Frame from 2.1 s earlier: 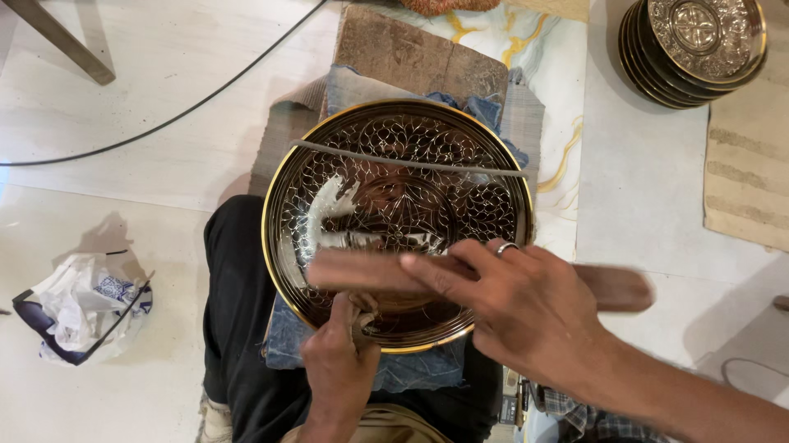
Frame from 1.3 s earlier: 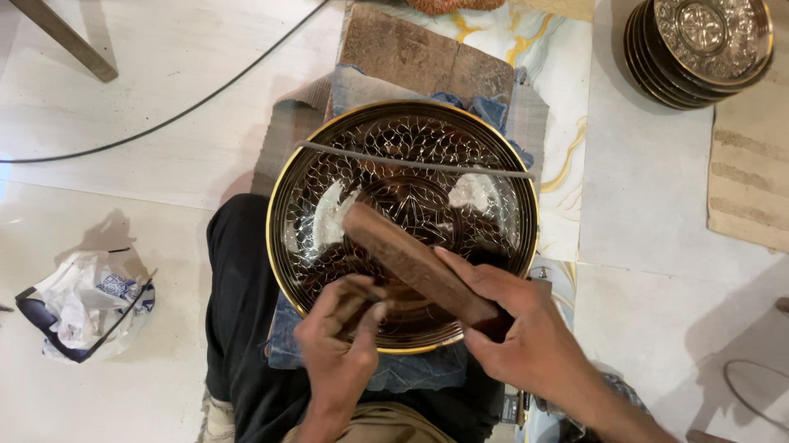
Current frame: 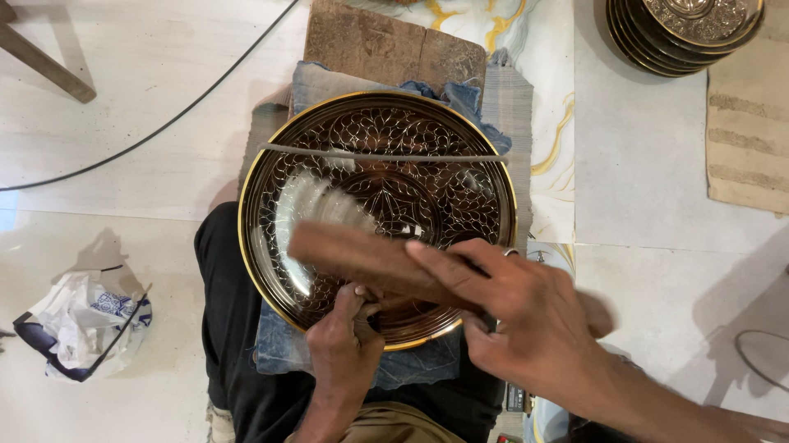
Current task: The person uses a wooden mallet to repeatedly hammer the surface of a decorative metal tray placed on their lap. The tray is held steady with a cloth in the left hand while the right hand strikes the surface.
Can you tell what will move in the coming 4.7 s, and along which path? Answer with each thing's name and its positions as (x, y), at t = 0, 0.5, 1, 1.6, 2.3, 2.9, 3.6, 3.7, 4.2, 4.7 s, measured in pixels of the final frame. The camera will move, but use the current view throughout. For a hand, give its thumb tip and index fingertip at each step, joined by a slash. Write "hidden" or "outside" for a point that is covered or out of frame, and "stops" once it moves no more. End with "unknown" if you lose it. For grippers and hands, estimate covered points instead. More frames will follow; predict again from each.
wooden stick mallet: (446, 278) (481, 301) (467, 318) (470, 387) (471, 387) (472, 386) (497, 364) (469, 359) (474, 367) (483, 380)
small metal engraving chisel: (367, 297) hidden hidden (419, 328) (421, 324) (419, 326) (410, 300) (405, 288) (406, 290) (407, 320)
left hand: (358, 310)/(362, 284) (367, 324)/(372, 297) (364, 314)/(391, 296) (384, 313)/(421, 317) (377, 301)/(424, 313) (375, 302)/(417, 311) (373, 309)/(410, 298) (367, 305)/(401, 292) (354, 305)/(404, 290) (368, 305)/(420, 314)
right hand: (479, 323)/(418, 238) (500, 336)/(437, 255) (491, 355)/(481, 287) (467, 418)/(488, 371) (467, 420)/(492, 371) (466, 416)/(495, 371) (491, 383)/(530, 338) (475, 408)/(482, 337) (459, 402)/(486, 354) (465, 394)/(496, 355)

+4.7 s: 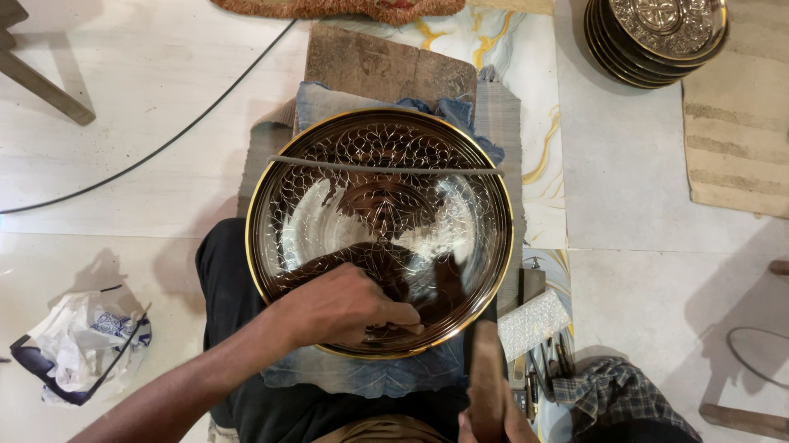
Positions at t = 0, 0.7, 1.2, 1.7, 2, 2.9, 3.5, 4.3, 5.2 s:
wooden stick mallet: (486, 388) (460, 342) (452, 280) (465, 280) (445, 275) (421, 267) (455, 281) (482, 368) (493, 407)
small metal engraving chisel: (409, 329) (384, 309) (366, 296) (350, 309) (351, 307) (353, 303) (343, 294) (406, 290) (418, 330)
left hand: (370, 315)/(422, 322) (350, 318)/(390, 298) (349, 329)/(363, 285) (348, 330)/(340, 298) (354, 331)/(344, 302) (355, 323)/(343, 294) (345, 305)/(348, 285) (370, 304)/(408, 283) (389, 309)/(409, 318)
right hand: (468, 403)/(497, 362) (472, 387)/(470, 332) (471, 317)/(448, 239) (484, 316)/(396, 256) (472, 313)/(397, 230) (456, 307)/(377, 243) (482, 324)/(447, 248) (466, 402)/(495, 350) (481, 412)/(520, 391)

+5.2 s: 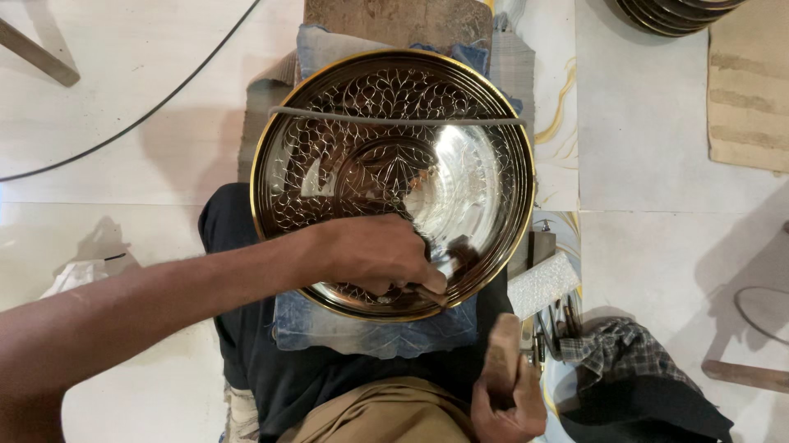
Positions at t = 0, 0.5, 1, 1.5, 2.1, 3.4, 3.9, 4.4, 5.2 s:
wooden stick mallet: (501, 367) (496, 355) (507, 286) (505, 279) (460, 263) (477, 346) (482, 356) (474, 321) (476, 248)
small metal engraving chisel: (428, 294) (426, 290) (400, 258) (371, 262) (387, 260) (432, 280) (429, 293) (407, 276) (374, 252)
left hand: (398, 273)/(418, 282) (385, 272)/(434, 275) (366, 280)/(395, 250) (367, 277)/(371, 250) (364, 284)/(385, 251) (391, 264)/(439, 269) (394, 275)/(432, 282) (390, 272)/(423, 264) (363, 278)/(370, 243)
right hand: (488, 372)/(527, 351) (487, 369)/(522, 336) (499, 312)/(525, 259) (512, 308)/(469, 236) (485, 316)/(480, 244) (475, 384)/(495, 334) (477, 380)/(511, 347) (483, 367)/(496, 310) (503, 297)/(468, 207)

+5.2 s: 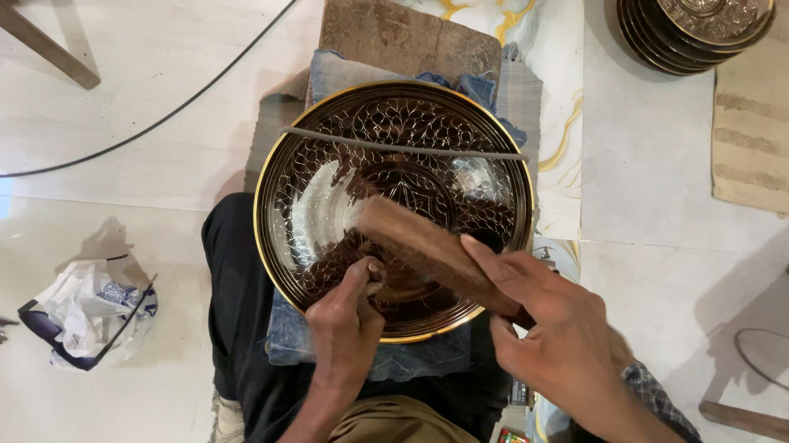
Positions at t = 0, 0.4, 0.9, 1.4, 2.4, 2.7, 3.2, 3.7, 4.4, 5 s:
wooden stick mallet: (475, 273) (482, 321) (473, 351) (503, 354) (460, 267) (502, 272) (484, 273) (482, 298) (472, 334) (471, 385)
small metal engraving chisel: (374, 269) (394, 277) (419, 287) (418, 296) (356, 282) (357, 303) (358, 280) (385, 277) (401, 283) (412, 321)
left hand: (360, 294)/(370, 260) (371, 304)/(393, 275) (374, 283)/(424, 280) (368, 285)/(421, 282) (354, 300)/(350, 273) (355, 302)/(349, 279) (350, 287)/(354, 267) (357, 299)/(383, 271) (358, 303)/(400, 282) (377, 312)/(417, 316)
right hand: (499, 324)/(469, 231) (493, 352)/(476, 289) (467, 392)/(493, 340) (483, 375)/(524, 338) (486, 307)/(427, 224) (498, 321)/(406, 251) (500, 312)/(434, 231) (489, 340)/(497, 273) (484, 373)/(499, 314) (460, 407)/(484, 360)

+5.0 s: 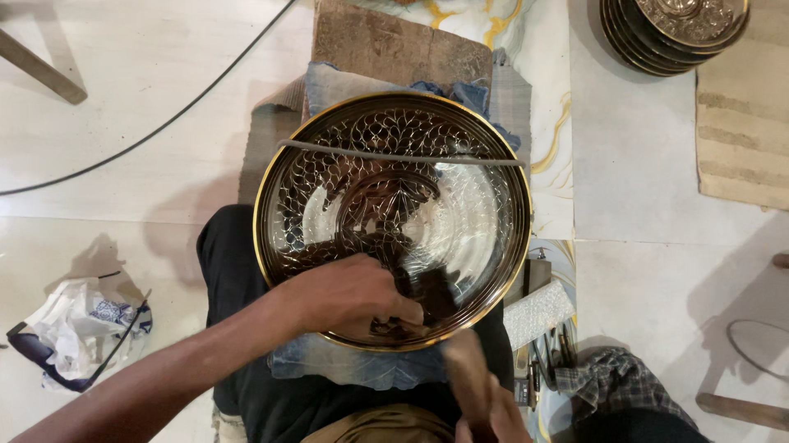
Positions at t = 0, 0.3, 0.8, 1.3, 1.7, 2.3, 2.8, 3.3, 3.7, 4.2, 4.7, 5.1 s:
wooden stick mallet: (472, 388) (475, 378) (489, 337) (471, 308) (457, 284) (439, 270) (482, 300) (465, 365) (471, 385) (449, 323) (479, 295) (474, 284)
small metal engraving chisel: (413, 327) (378, 283) (400, 287) (373, 291) (350, 294) (347, 296) (369, 305) (392, 313) (410, 320) (368, 283) (359, 296) (352, 306)
left hand: (378, 320)/(418, 322) (382, 303)/(402, 275) (353, 302)/(395, 278) (351, 316)/(372, 276) (343, 309)/(341, 279) (347, 302)/(345, 290) (353, 319)/(370, 291) (365, 320)/(408, 306) (384, 325)/(415, 318) (346, 315)/(364, 272) (348, 324)/(359, 282) (347, 324)/(344, 281)
right hand: (463, 410)/(485, 362) (473, 411)/(486, 359) (481, 366)/(507, 316) (489, 345)/(465, 281) (481, 321)/(421, 243) (460, 302)/(384, 229) (504, 334)/(450, 275) (477, 394)/(489, 348) (471, 410)/(470, 368) (465, 370)/(469, 312) (494, 324)/(438, 270) (486, 313)/(410, 257)

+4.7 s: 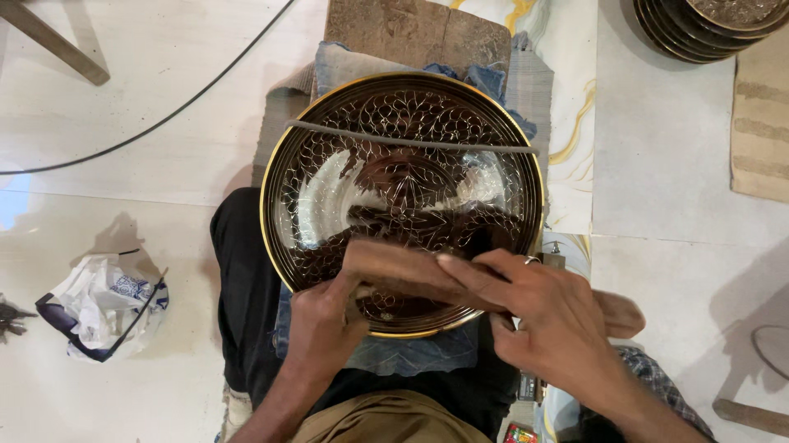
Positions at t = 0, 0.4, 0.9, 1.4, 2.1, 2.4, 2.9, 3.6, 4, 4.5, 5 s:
wooden stick mallet: (487, 287) (482, 275) (459, 266) (440, 264) (473, 272) (474, 288) (490, 336) (489, 369) (477, 380) (445, 301) (464, 253)
small metal engraving chisel: (367, 283) (359, 293) (335, 282) (352, 289) (360, 299) (379, 291) (394, 297) (417, 307) (421, 321) (360, 284) (358, 286)
left hand: (355, 310)/(366, 269) (354, 309)/(352, 267) (344, 303)/(334, 272) (359, 310)/(347, 280) (363, 307)/(355, 282) (363, 311)/(376, 278) (370, 313)/(400, 289) (386, 315)/(422, 301) (394, 317)/(412, 318) (352, 301)/(355, 268) (365, 309)/(352, 273)
right hand: (502, 316)/(447, 259) (493, 305)/(418, 245) (483, 304)/(415, 221) (455, 304)/(401, 228) (490, 298)/(412, 245) (503, 325)/(455, 247) (505, 380)/(494, 313) (486, 406)/(514, 357) (477, 408)/(493, 361) (467, 348)/(462, 278) (493, 301)/(434, 207)

